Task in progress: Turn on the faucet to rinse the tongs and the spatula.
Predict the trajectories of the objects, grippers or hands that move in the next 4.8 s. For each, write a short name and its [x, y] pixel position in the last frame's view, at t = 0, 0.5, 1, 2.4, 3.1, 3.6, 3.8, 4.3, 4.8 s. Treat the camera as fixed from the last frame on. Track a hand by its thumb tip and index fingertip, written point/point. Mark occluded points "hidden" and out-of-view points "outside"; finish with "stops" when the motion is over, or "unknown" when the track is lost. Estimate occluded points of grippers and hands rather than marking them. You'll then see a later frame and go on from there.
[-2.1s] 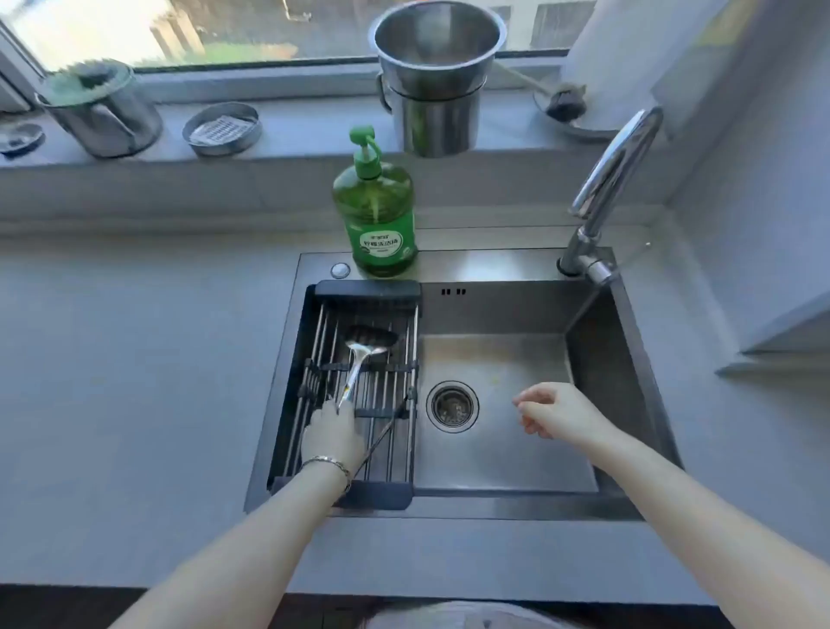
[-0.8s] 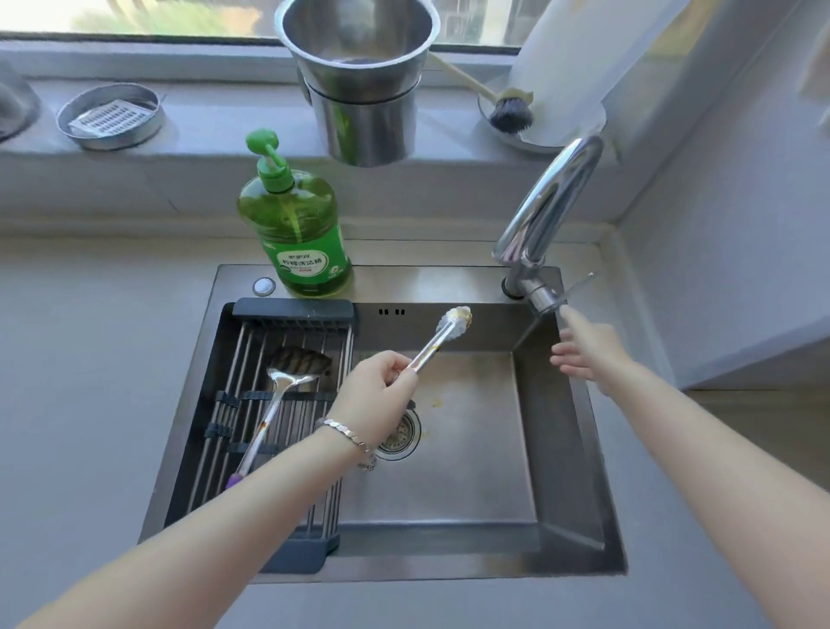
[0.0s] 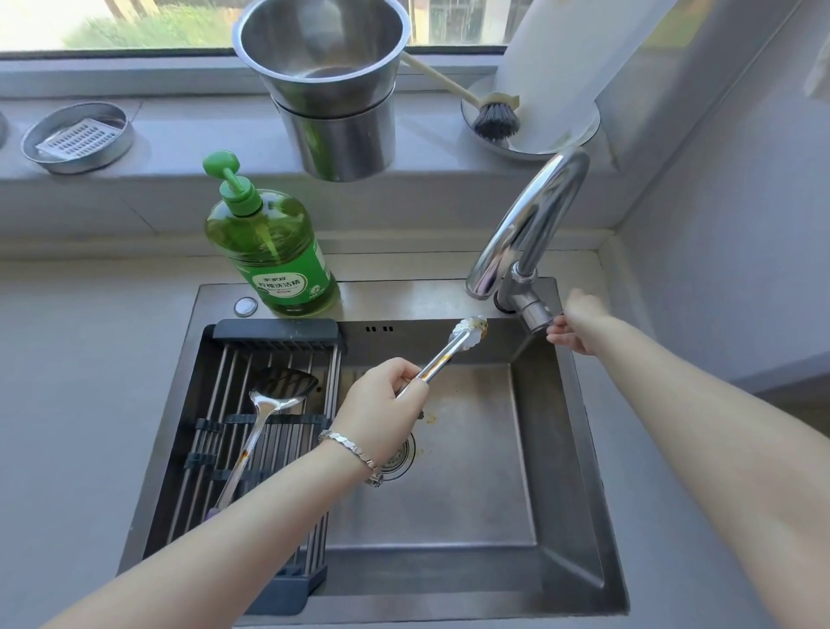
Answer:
metal tongs: [444, 355] [422, 359] [419, 368] [452, 338] [446, 344] [370, 371] [395, 375] [406, 370] [481, 353]
left hand: [414, 378]/[429, 384] [393, 381]/[405, 387] [400, 395]/[408, 401] [454, 342]/[445, 396] [433, 389]/[457, 344] [351, 371]/[359, 382] [362, 407]/[372, 404] [381, 384]/[392, 391] [456, 353]/[468, 367]
right hand: [576, 295]/[553, 324] [577, 307]/[556, 322] [492, 312]/[473, 336] [449, 332]/[454, 332] [474, 297]/[478, 300] [476, 380]/[484, 381] [445, 376]/[432, 377] [470, 345]/[463, 341] [565, 312]/[555, 317]

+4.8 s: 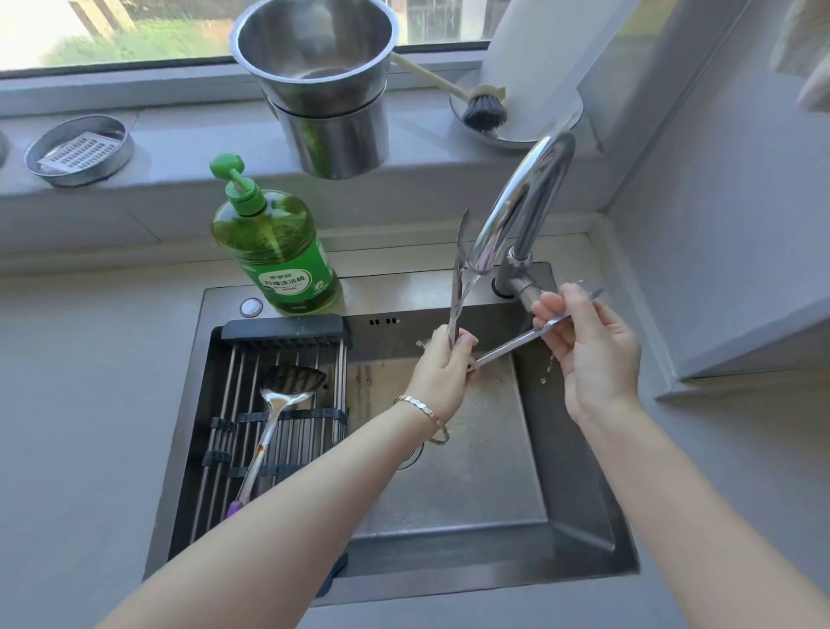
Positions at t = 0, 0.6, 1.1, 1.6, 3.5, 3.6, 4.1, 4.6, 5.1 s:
metal tongs: [486, 329] [434, 363] [450, 337] [453, 312] hidden [470, 464] stops
metal spatula with purple handle: [265, 438] [265, 438] [265, 438] [265, 438] [265, 438] [257, 443] [229, 459] [321, 442] [338, 445]
left hand: [462, 333]/[474, 345] [424, 433]/[429, 429] [448, 348]/[447, 385] [438, 307]/[437, 363] [341, 438]/[346, 433] [302, 450]/[282, 429] [240, 466]/[234, 494] [320, 453]/[315, 462] [341, 454]/[331, 468]
right hand: [563, 285]/[554, 290] [425, 349]/[431, 337] [456, 306]/[474, 338] [445, 292]/[438, 302] unknown

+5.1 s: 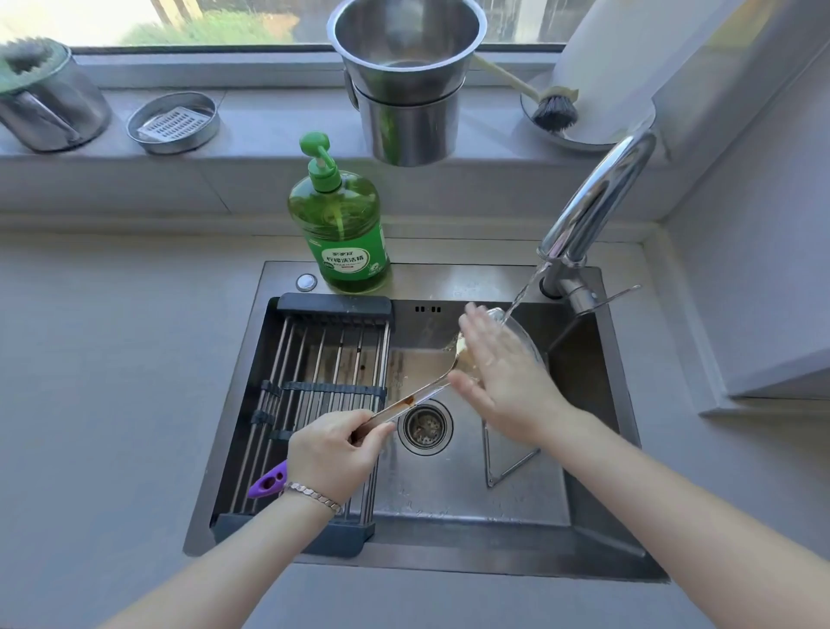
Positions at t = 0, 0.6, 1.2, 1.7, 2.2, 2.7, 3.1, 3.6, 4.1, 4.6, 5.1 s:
metal spatula with purple handle: [402, 406] [444, 375] [510, 351] [496, 341] [485, 348] [455, 382] [418, 393] [387, 404] [381, 397] [392, 384] [387, 386]
left hand: [392, 421]/[378, 436] [438, 379]/[420, 389] [472, 376]/[476, 363] [445, 375]/[428, 398] [436, 375]/[420, 387] [419, 420]/[388, 407] [393, 407]/[357, 411] [358, 408]/[332, 409] [355, 403]/[333, 407] [361, 391]/[338, 398] [377, 392]/[335, 396]
right hand: [446, 369]/[461, 309] [462, 378]/[474, 350] [528, 331]/[524, 324] [463, 357]/[469, 338] [462, 353]/[467, 343] [491, 359]/[485, 352] [495, 400]/[501, 371] [454, 401]/[475, 336] [483, 397]/[502, 359] [502, 370]/[489, 372] [500, 370]/[486, 366]

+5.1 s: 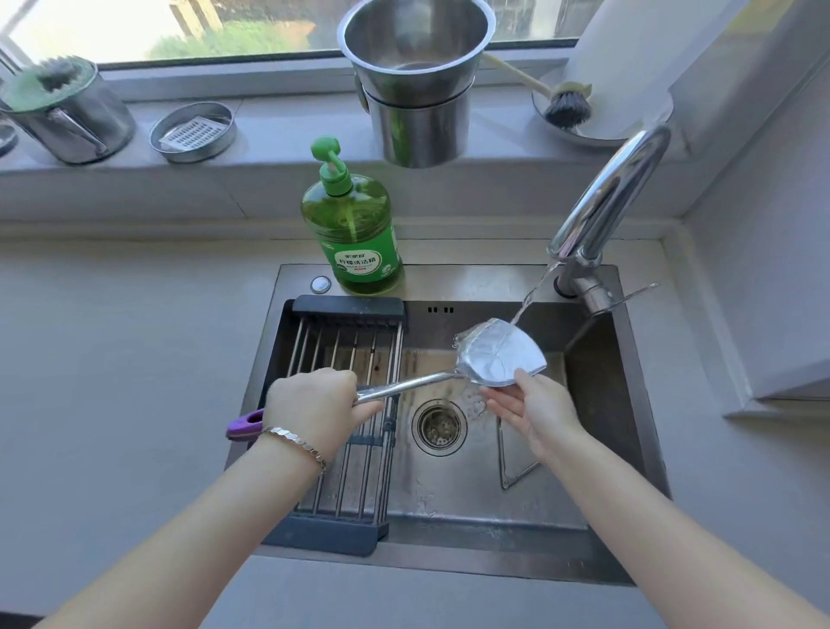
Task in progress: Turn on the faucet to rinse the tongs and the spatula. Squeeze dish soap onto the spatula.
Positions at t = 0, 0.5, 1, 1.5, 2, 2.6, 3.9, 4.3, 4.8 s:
metal spatula with purple handle: [398, 386] [574, 344] [494, 412] [538, 443] [532, 446] [494, 416] stops
left hand: [389, 392]/[348, 396] [526, 360]/[506, 369] [480, 427]/[467, 450] [478, 418]/[480, 427] [457, 408]/[466, 416] [456, 369]/[462, 371] [333, 136]/[344, 142] [332, 138]/[354, 144] [319, 124]/[323, 110]
right hand: [514, 371]/[499, 366] [701, 339]/[692, 331] [528, 388]/[529, 395] [526, 428]/[529, 438] [527, 462]/[542, 452] [619, 289]/[670, 281] [333, 147]/[320, 180] [330, 151]/[320, 165] [364, 186]/[344, 200]

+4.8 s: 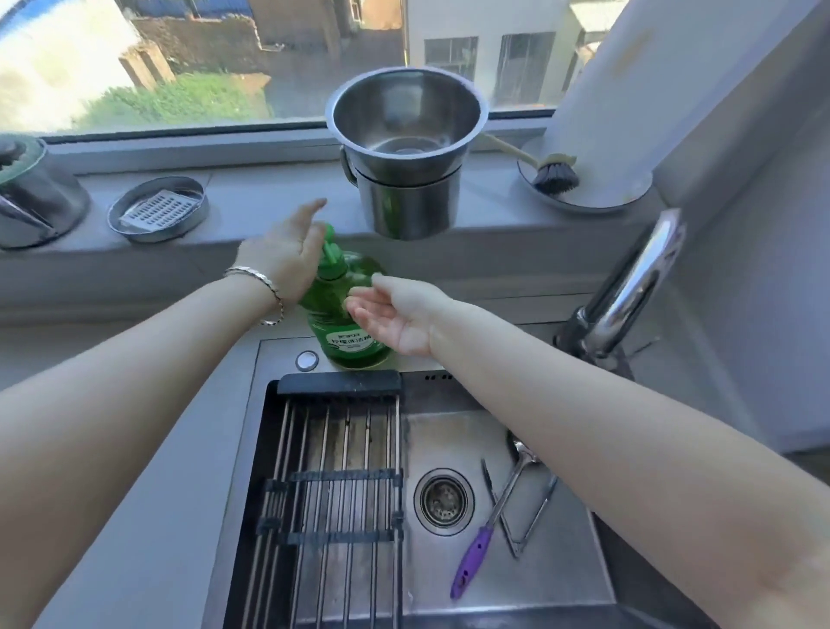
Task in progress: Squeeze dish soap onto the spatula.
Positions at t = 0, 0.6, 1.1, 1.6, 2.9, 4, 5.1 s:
metal spatula with purple handle: [503, 498] [510, 507] [505, 508] [496, 539] [453, 552] [428, 564] [331, 451]
left hand: [319, 218]/[320, 199] [500, 535]/[483, 528] [496, 536]/[496, 536] [497, 553]/[449, 567] [453, 588]/[402, 621] [426, 592]/outside [318, 468]/[309, 484]
right hand: [370, 280]/[352, 299] [598, 490]/[587, 498] [609, 495]/[601, 501] [641, 425]/[611, 434] [574, 544]/[570, 453] [561, 592]/[547, 453] [335, 256]/[344, 311]

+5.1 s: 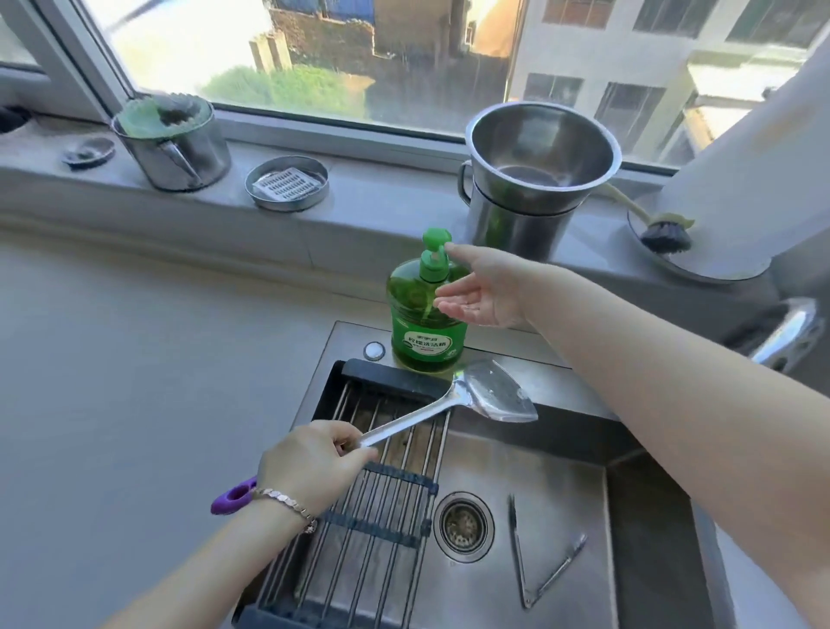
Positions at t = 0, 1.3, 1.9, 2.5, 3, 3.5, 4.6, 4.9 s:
metal spatula with purple handle: [394, 427] [399, 426] [465, 507] [505, 529] [523, 533] [557, 559] [567, 579] [555, 566]
left hand: [380, 438]/[370, 450] [394, 427]/[379, 434] [463, 516]/[438, 517] [487, 540]/[477, 551] [499, 556]/[502, 552] [512, 596]/[520, 564] [503, 603]/outside [494, 597]/outside
right hand: [441, 250]/[435, 303] [457, 237]/[429, 275] [566, 471]/[581, 395] [478, 595]/[493, 494] [489, 621]/[499, 531] [595, 511]/[588, 523] [523, 584]/[535, 569] [535, 559]/[547, 552]

